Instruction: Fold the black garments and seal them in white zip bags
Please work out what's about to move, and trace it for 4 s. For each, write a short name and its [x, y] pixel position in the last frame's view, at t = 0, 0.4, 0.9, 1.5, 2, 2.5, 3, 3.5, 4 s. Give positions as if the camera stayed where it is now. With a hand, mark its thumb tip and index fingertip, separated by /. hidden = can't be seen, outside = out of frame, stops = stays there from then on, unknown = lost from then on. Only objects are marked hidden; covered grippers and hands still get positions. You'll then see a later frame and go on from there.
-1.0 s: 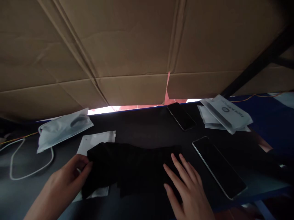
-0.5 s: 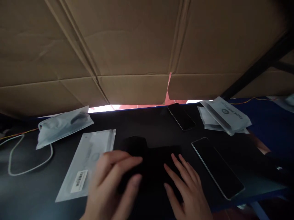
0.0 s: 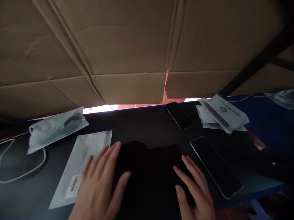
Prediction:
black garment: [146, 171] [146, 172] [161, 175] [152, 173] [150, 177] [141, 174] [143, 179] [147, 176] [142, 182]
white zip bag with barcode label: [83, 166] [83, 166] [83, 166] [89, 163] [109, 175] [114, 177] [113, 182] [115, 171] [106, 169]
left hand: [126, 175]/[121, 148] [118, 169]/[109, 141] [180, 196]/[177, 160] [109, 166]/[103, 157] [127, 173]/[126, 183] [121, 178]/[121, 189] [121, 191]/[126, 199] [124, 186]/[128, 181] [115, 176]/[121, 177]
right hand: [179, 184]/[173, 168] [184, 183]/[178, 170] [189, 184]/[182, 171] [173, 194]/[157, 183] [163, 180]/[151, 170] [139, 190]/[132, 181] [115, 210]/[112, 207] [136, 192]/[128, 184] [148, 195]/[142, 186]

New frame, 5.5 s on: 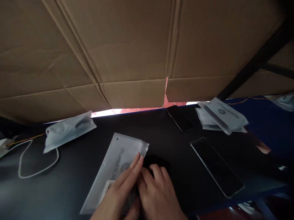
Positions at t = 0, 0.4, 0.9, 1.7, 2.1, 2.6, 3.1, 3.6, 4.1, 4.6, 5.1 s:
black garment: [153, 174] [144, 174] [145, 174] [145, 188] [151, 179] [137, 195] [140, 193] [145, 183] [146, 177] [143, 177] [146, 174]
white zip bag with barcode label: [117, 174] [115, 182] [117, 183] [119, 184] [124, 185] [118, 184] [123, 186] [133, 183] [139, 182] [135, 181] [139, 180]
left hand: [129, 192]/[137, 162] [131, 184]/[136, 159] [133, 185]/[136, 158] [132, 193]/[135, 162] [149, 211]/[149, 165] [132, 201]/[133, 165] [137, 217]/[143, 164] [149, 207]/[144, 173] [159, 218]/[155, 181] [142, 202]/[151, 171] [155, 206]/[156, 169]
right hand: [142, 178]/[137, 175] [132, 198]/[131, 201] [125, 197]/[121, 195] [139, 204]/[149, 171] [137, 209]/[131, 203] [137, 218]/[135, 192] [141, 199]/[124, 190] [152, 187]/[147, 163] [154, 179]/[154, 161] [164, 183]/[159, 169] [163, 173]/[173, 148]

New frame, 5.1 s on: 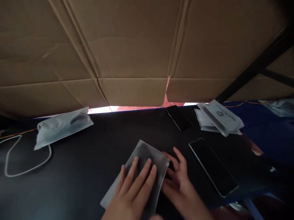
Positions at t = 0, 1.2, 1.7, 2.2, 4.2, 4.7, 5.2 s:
black garment: [145, 174] [135, 172] [131, 164] [88, 170] hidden [145, 180] [148, 178]
white zip bag with barcode label: [138, 180] [131, 163] [132, 166] [89, 173] hidden [135, 186] [140, 178]
left hand: [153, 206]/[156, 169] [143, 149]/[143, 131] [130, 177]/[143, 159] [111, 178]/[122, 162] unknown
right hand: [162, 173]/[173, 148] [156, 189]/[151, 189] [161, 174]/[159, 155] [161, 174]/[159, 155] unknown

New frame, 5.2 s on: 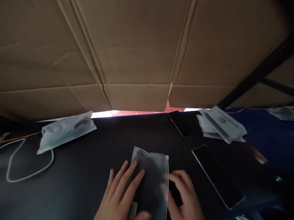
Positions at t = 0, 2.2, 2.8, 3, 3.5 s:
black garment: [149, 186] [139, 187] [146, 193] [148, 189] [146, 181]
white zip bag with barcode label: [146, 186] [87, 166] stops

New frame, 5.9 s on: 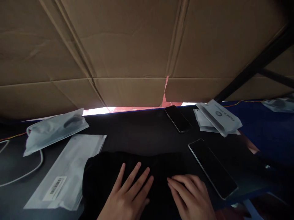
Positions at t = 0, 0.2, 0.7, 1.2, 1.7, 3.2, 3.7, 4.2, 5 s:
black garment: [136, 182] [138, 183] [134, 184] [147, 184] [153, 179] [154, 176] [154, 176] [148, 176] [142, 174]
white zip bag with barcode label: [70, 170] [70, 170] [70, 170] [70, 170] [70, 170] [72, 172] [115, 177] [108, 178] [110, 176]
left hand: [140, 193]/[155, 180] [103, 189]/[114, 170] unknown
right hand: [174, 187]/[166, 181] [184, 186]/[177, 182] [185, 178]/[181, 175] [185, 178]/[181, 175] [189, 179]/[185, 178] [192, 179]/[187, 178] [130, 193]/[122, 194] [125, 219]/[122, 197] [121, 188]/[117, 178]

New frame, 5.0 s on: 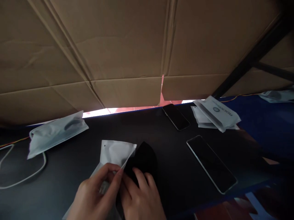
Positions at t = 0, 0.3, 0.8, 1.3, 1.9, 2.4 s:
black garment: [140, 171] [141, 171] [139, 173] [130, 181] [132, 182] [135, 179]
white zip bag with barcode label: [108, 174] [112, 174] [114, 180] [117, 179] [118, 179] [128, 180]
left hand: [122, 173]/[122, 171] [114, 176]/[119, 159] [117, 181]/[120, 158] [123, 179]/[126, 156] [123, 183]/[125, 160] [130, 188]/[131, 161]
right hand: [121, 186]/[117, 177] [118, 189]/[119, 177] [122, 213]/[119, 204] [133, 199]/[127, 198] [148, 191]/[140, 176] [136, 203]/[125, 191]

